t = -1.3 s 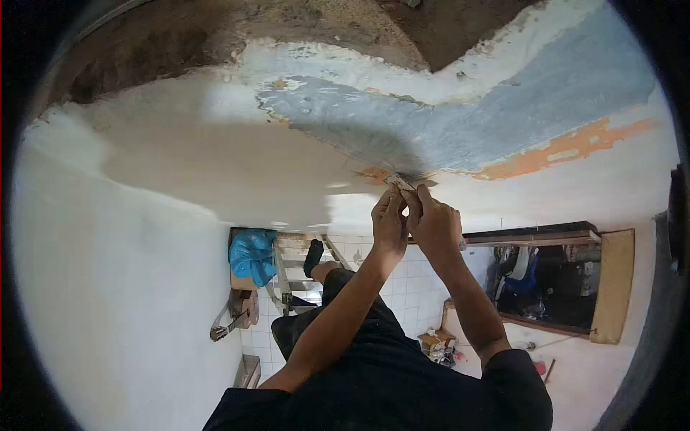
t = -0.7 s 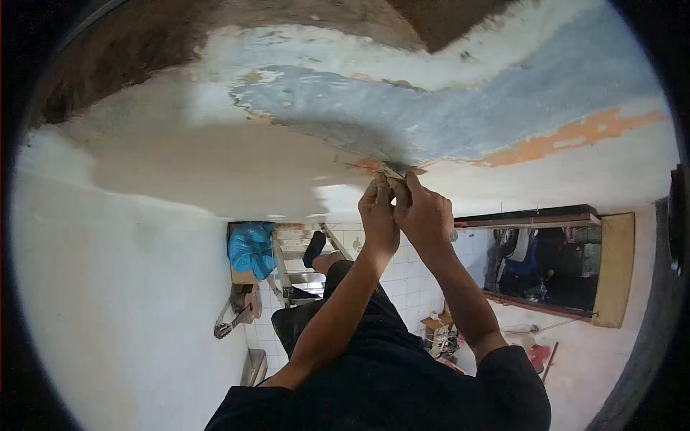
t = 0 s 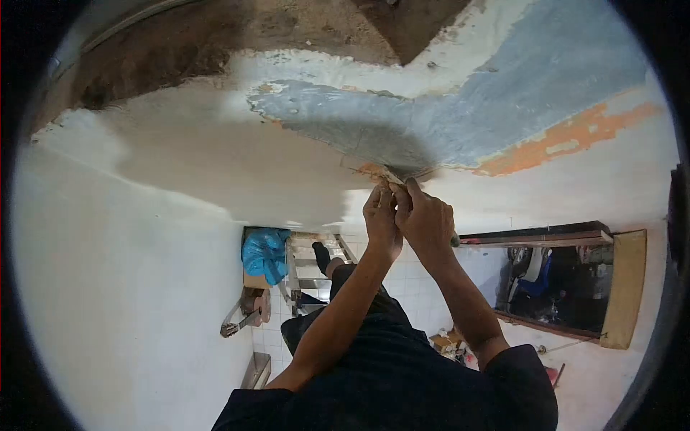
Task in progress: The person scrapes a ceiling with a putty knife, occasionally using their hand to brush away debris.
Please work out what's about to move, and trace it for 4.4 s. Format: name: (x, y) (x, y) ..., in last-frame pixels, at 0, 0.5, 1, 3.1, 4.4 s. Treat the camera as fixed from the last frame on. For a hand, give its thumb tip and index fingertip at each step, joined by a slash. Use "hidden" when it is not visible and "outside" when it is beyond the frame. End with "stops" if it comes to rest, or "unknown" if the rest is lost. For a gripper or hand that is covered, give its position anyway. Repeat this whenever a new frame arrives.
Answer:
metal putty knife: (395, 178) (373, 175) (388, 179) (349, 168) (338, 162)
left hand: (389, 186)/(398, 183) (380, 185)/(383, 177) (380, 188)/(395, 190) (344, 178)/(357, 177) (328, 172)/(348, 160)
right hand: (401, 192)/(409, 187) (383, 191)/(390, 191) (392, 191)/(402, 198) (353, 185)/(360, 183) (346, 187)/(353, 175)

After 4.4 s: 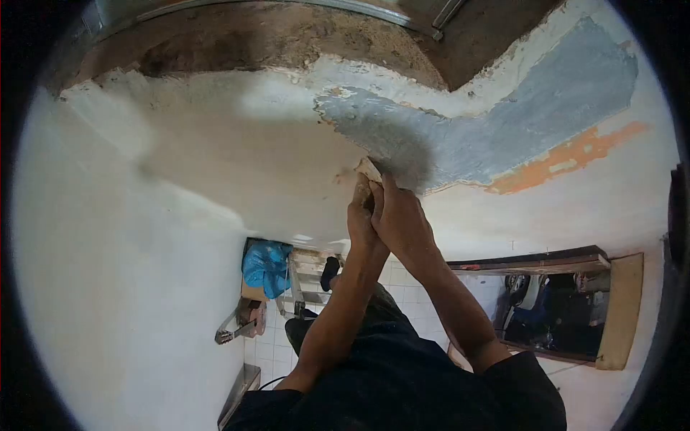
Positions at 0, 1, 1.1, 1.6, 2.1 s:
metal putty knife: (371, 171) (373, 169) (371, 169) (390, 170) (359, 159)
left hand: (360, 179)/(379, 170) (355, 174)/(378, 170) (358, 176)/(383, 173) (379, 178)/(397, 179) (356, 169)/(383, 165)
right hand: (377, 194)/(383, 184) (377, 186)/(382, 181) (378, 188)/(383, 183) (396, 194)/(401, 190) (377, 186)/(383, 181)

